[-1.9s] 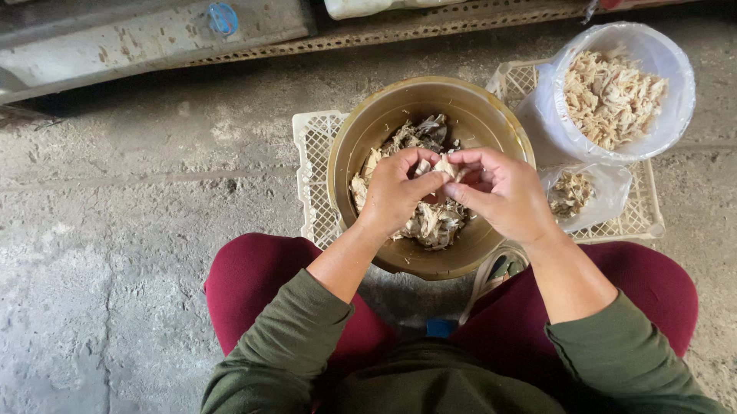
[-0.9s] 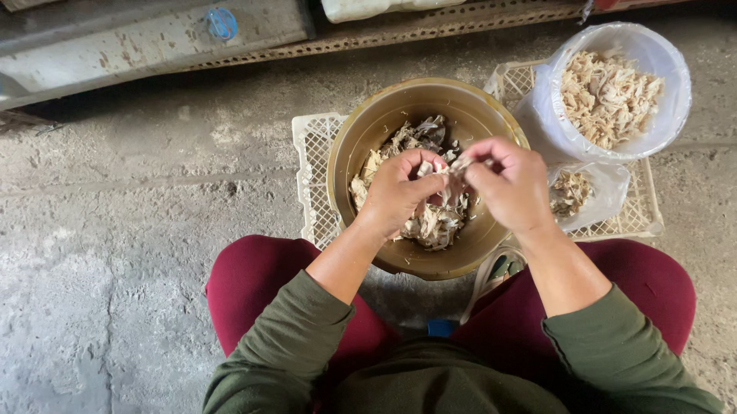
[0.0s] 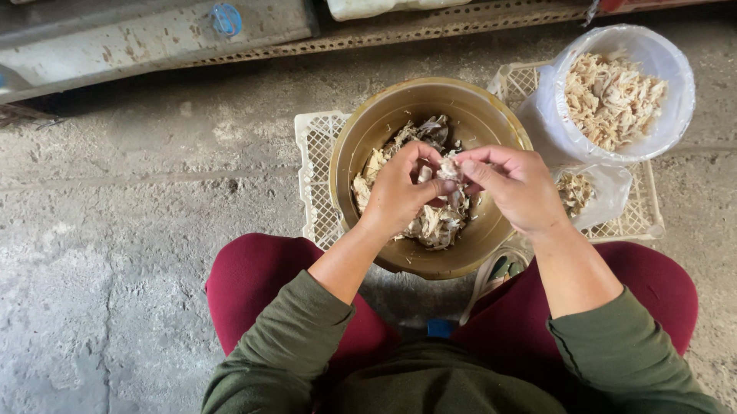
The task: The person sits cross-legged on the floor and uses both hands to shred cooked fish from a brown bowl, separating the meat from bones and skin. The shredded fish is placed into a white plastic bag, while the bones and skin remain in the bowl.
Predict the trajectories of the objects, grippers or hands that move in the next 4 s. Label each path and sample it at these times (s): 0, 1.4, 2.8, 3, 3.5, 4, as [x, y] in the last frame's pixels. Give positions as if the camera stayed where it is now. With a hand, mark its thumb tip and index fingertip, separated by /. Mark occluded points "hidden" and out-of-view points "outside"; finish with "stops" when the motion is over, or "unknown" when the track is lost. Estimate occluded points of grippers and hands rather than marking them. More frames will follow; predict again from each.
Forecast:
pale shredded fish piece: [448, 170] [461, 168] [458, 173] [462, 176] [469, 173] [472, 172]
left hand: [451, 177]/[444, 161] [445, 177]/[445, 169] [444, 184]/[440, 176] [451, 179]/[444, 176] [448, 182]/[444, 181] [433, 181]/[445, 153]
right hand: [465, 168]/[458, 161] [479, 165]/[472, 152] [466, 186]/[448, 161] [455, 191]/[450, 171] [477, 167]/[472, 158] [472, 171]/[466, 159]

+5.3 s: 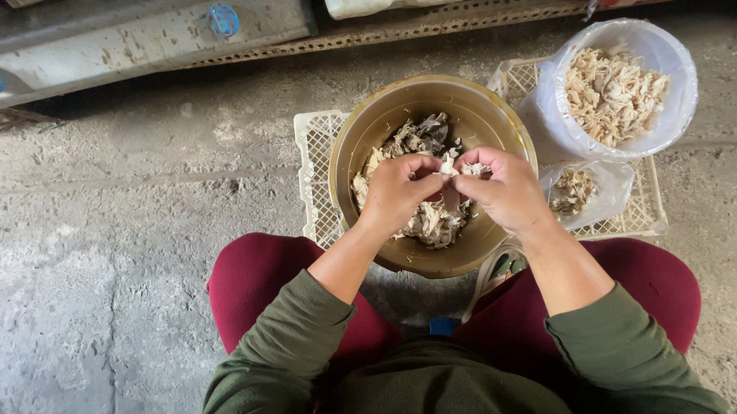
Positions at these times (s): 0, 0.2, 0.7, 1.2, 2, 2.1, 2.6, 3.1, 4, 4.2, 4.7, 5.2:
pale shredded fish piece: [461, 169] [460, 166] [461, 167] [484, 157] [472, 170] [473, 174] [484, 162] [479, 169] [655, 89] [622, 81] [590, 88] [590, 88]
left hand: [443, 178]/[446, 171] [442, 175]/[448, 171] [442, 178]/[443, 173] [435, 162]/[437, 155] [452, 176]/[455, 168] [454, 181]/[453, 174] [447, 172]/[449, 165] [444, 177]/[444, 167] [419, 158]/[422, 157] [405, 151]/[409, 149] [392, 147]/[394, 142] [385, 151]/[387, 146]
right hand: [460, 185]/[458, 173] [458, 179]/[456, 170] [454, 179]/[449, 161] [482, 160]/[477, 147] [462, 183]/[460, 171] [463, 187]/[459, 174] [473, 172]/[471, 152] [465, 181]/[461, 170] [680, 58]/[678, 49] [668, 58]/[678, 38] [438, 177]/[427, 173] [434, 215]/[422, 202]

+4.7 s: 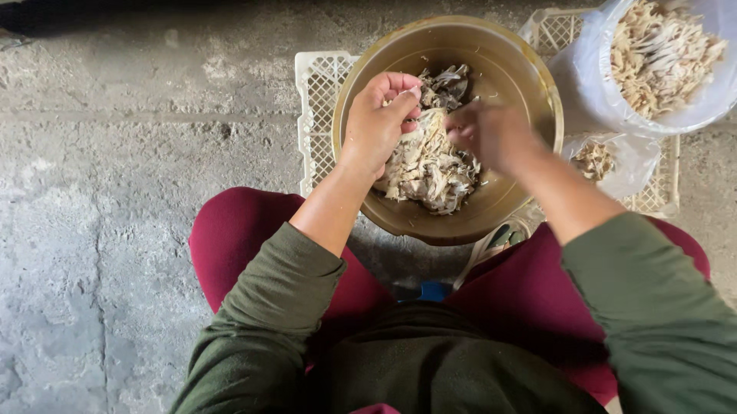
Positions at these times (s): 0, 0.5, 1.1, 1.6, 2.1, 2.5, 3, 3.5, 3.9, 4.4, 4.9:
small fish skin scrap: hidden hidden hidden hidden [515, 145] [550, 132] [603, 146] hidden hidden hidden hidden
ragged fish piece: hidden hidden hidden hidden hidden hidden [474, 140] [477, 133] [517, 128] hidden hidden
left hand: [417, 93]/[419, 87] [408, 96]/[411, 90] [429, 118]/[428, 119] [426, 127]/[424, 123] [437, 173]/[454, 155] [455, 166]/[453, 144] [453, 136]/[478, 118] [461, 131]/[458, 125] [428, 132]/[434, 124] [414, 154]/[415, 134] [424, 175]/[430, 155]
right hand: [459, 134]/[446, 129] [445, 176]/[433, 161] [467, 150]/[464, 135] [482, 156]/[477, 157] [532, 149]/[526, 143] [571, 138]/[560, 134] [643, 135]/[642, 125] [483, 152]/[485, 124] [521, 132]/[516, 111] [490, 144]/[485, 135] [466, 138]/[477, 124]

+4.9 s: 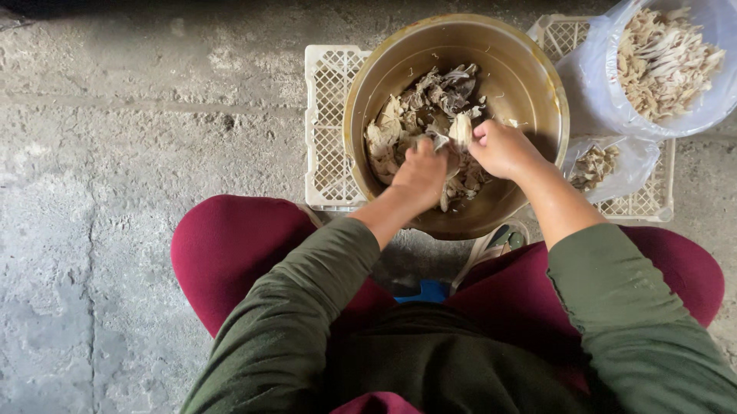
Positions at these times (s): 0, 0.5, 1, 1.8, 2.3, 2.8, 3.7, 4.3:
brownish fish skin strip: hidden hidden [467, 120] [543, 96] [569, 126] [643, 152] [614, 151] [597, 151]
left hand: [427, 182]/[434, 161] [413, 128]/[417, 126] [421, 108]/[425, 104] [487, 100]/[492, 88] [510, 113]/[514, 95] [412, 139]/[411, 127] [429, 109]/[436, 111] [412, 149]/[405, 152]
right hand: [470, 146]/[480, 133] [445, 141]/[456, 151] [468, 131]/[462, 124] [557, 91]/[546, 73] [594, 138]/[593, 122] [654, 161]/[658, 136] [561, 148]/[564, 140] [469, 178]/[486, 179]

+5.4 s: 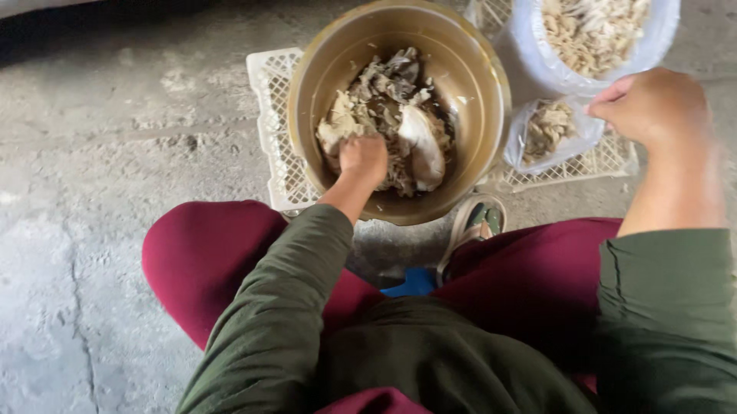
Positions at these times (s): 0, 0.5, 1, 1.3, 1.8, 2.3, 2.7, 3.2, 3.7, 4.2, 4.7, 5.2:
grey fish skin flap: hidden hidden hidden [371, 108] [399, 87] [429, 103] [588, 104] [548, 120] hidden hidden hidden hidden
left hand: [373, 153]/[370, 146] [367, 121]/[360, 115] [361, 95]/[350, 94] [366, 93]/[357, 98] [388, 92]/[386, 90] [407, 101]/[399, 68] [415, 100]/[410, 75] [349, 127]/[328, 107] [376, 127]/[359, 105] [354, 128]/[348, 121] [378, 129]/[372, 126] [368, 146]/[366, 144]
right hand: [584, 111]/[597, 110] [394, 145]/[383, 140] [410, 135]/[413, 130] [427, 114]/[428, 102] [439, 82]/[432, 75] [450, 123]/[451, 114] [621, 95]/[624, 88] [563, 121]/[563, 118] [521, 114]/[518, 114] [437, 133]/[430, 130] [418, 141]/[410, 128] [408, 133]/[404, 116]

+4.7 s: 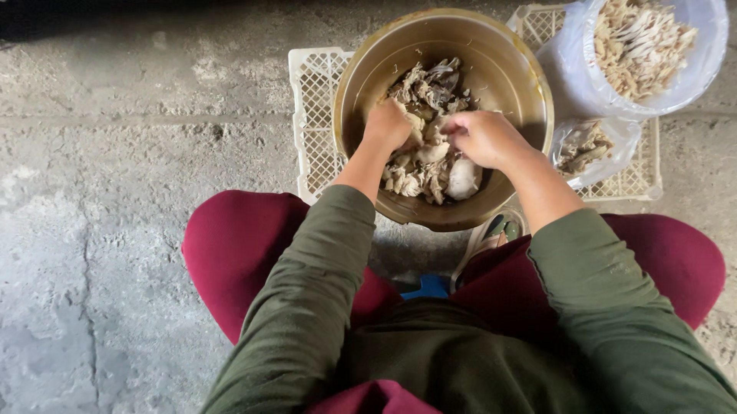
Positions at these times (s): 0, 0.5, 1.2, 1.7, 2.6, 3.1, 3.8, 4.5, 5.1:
small clear plastic bag: [593, 149] [593, 149] [593, 149] [593, 149] [606, 138] [618, 137] stops
large pale fish chunk: [464, 175] [464, 175] [464, 175] [464, 175] [464, 175] [464, 175] [458, 167] [445, 167] [445, 167]
small pale fish scrap: [438, 133] [439, 126] [459, 122] [620, 134] hidden hidden hidden hidden hidden
flat pale fish piece: hidden hidden hidden hidden hidden hidden hidden [368, 130] [437, 98]
left hand: [408, 125]/[402, 122] [397, 142]/[394, 140] [456, 115]/[450, 113] [392, 157]/[390, 155] [405, 110]/[397, 97] [399, 125]/[428, 98] [402, 132]/[404, 121] [415, 149]/[409, 128] [440, 101]/[434, 93]
right hand: [452, 141]/[445, 128] [444, 132]/[442, 115] [450, 138]/[453, 120] [629, 134]/[630, 126] [623, 131]/[631, 121] outside [459, 148]/[469, 128] [448, 129]/[440, 115] [492, 145]/[487, 126]

